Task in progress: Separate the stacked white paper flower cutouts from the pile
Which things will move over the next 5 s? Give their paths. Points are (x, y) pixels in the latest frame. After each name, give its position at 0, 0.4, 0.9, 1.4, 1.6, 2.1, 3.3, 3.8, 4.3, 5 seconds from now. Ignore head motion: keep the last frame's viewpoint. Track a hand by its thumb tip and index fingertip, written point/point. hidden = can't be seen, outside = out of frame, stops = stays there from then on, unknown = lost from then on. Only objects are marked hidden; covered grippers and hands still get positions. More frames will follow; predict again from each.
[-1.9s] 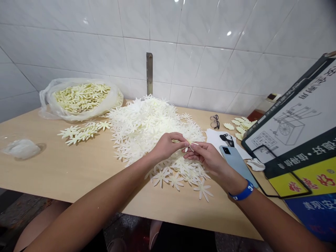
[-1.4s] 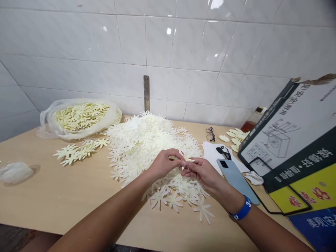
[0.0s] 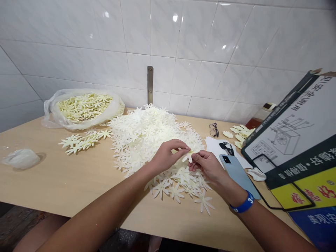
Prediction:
stack of white paper flower cutouts: (189, 155) (191, 147) (190, 151) (189, 154) (189, 153) (190, 150) (188, 156) (190, 152) (192, 148) (190, 154)
left hand: (189, 151)/(190, 153) (177, 140)/(177, 138) (179, 143)/(181, 140) (187, 150)/(190, 152) (187, 150)/(187, 152) (179, 140)/(175, 142) (186, 150)/(187, 152) (181, 142)/(181, 145) (173, 139)/(171, 139) (189, 153)/(190, 151)

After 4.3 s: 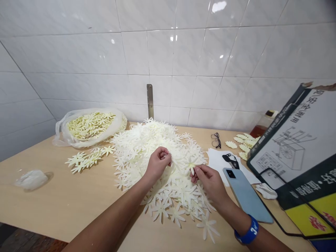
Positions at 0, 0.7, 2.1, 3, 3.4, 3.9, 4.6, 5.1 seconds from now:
stack of white paper flower cutouts: (191, 165) (189, 172) (192, 163) (190, 169) (191, 172) (187, 168) (186, 170) (193, 164)
left hand: (171, 155)/(170, 155) (187, 170)/(189, 168) (178, 158)/(175, 149) (186, 168)/(189, 168) (189, 172)/(192, 174) (184, 165)/(184, 168) (183, 166)/(180, 167) (178, 158)/(178, 152)
right hand: (195, 167)/(193, 177) (191, 170)/(191, 181) (194, 165)/(192, 172) (191, 170)/(192, 178) (190, 173)/(192, 183) (190, 170)/(190, 181) (187, 171)/(189, 181) (194, 166)/(193, 175)

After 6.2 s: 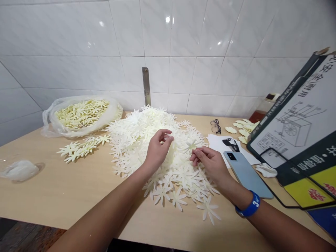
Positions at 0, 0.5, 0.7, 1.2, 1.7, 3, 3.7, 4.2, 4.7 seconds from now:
stack of white paper flower cutouts: (191, 146) (193, 151) (192, 155) (192, 155) (197, 146) hidden hidden hidden hidden
stack of white paper flower cutouts: hidden hidden hidden hidden hidden hidden (74, 149) (70, 150) (176, 144)
left hand: (174, 138)/(172, 134) (188, 151)/(193, 149) (190, 154)/(195, 155) (193, 155)/(194, 159) (172, 134)/(169, 135) (168, 120)/(166, 130) (95, 153)/(91, 146) (71, 154)/(75, 151) (169, 139)/(168, 139)
right hand: (193, 149)/(192, 157) (193, 153)/(192, 161) (193, 154)/(190, 162) (194, 155)/(192, 164) (203, 145)/(200, 152) (199, 149)/(194, 153) (203, 147)/(197, 153) (203, 148)/(196, 154) (199, 151)/(194, 141)

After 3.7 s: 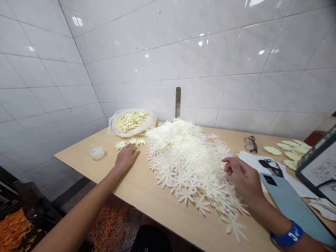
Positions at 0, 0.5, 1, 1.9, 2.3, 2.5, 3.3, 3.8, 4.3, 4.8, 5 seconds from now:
stack of white paper flower cutouts: (126, 144) (124, 144) (203, 151) (219, 159) (219, 158) (222, 159) (218, 160) (222, 158) (220, 159) stops
left hand: (137, 149)/(135, 144) (124, 147)/(126, 146) (197, 146)/(196, 146) (218, 158)/(217, 162) (216, 155)/(212, 155) (220, 159)/(220, 167) (216, 160)/(219, 159) (220, 160)/(225, 159) (220, 160)/(220, 162) stops
right hand: (230, 159)/(223, 164) (230, 160)/(223, 166) (225, 160)/(221, 151) (222, 161)/(221, 166) (222, 160)/(221, 165) (224, 161)/(221, 164) (221, 158)/(221, 165) (222, 159)/(220, 165) (221, 160)/(221, 169) stops

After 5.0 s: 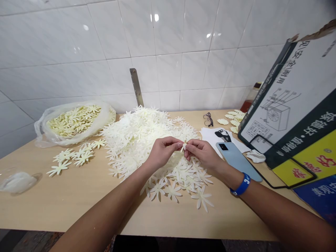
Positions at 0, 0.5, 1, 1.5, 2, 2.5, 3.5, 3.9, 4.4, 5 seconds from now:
stack of white paper flower cutouts: (184, 146) (185, 139) (185, 137) (185, 145) (184, 147) (183, 141) (184, 147) (182, 144) (184, 141) (182, 145)
left hand: (183, 144)/(184, 146) (172, 135)/(172, 141) (169, 134)/(168, 131) (184, 147)/(187, 146) (181, 145)/(184, 145) (171, 135)/(173, 138) (183, 146)/(185, 144) (172, 133)/(172, 135) (169, 134)/(168, 130) (179, 140)/(182, 142)

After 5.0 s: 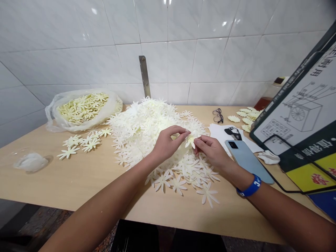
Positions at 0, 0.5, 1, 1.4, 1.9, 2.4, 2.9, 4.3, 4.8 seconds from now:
left hand: (189, 133)/(191, 136) (171, 124)/(172, 124) (191, 139)/(194, 137) (189, 138)/(192, 139) (188, 135)/(187, 138) (190, 137)/(187, 140) (193, 142)/(189, 143) (192, 139)/(193, 141) (191, 138)/(191, 141)

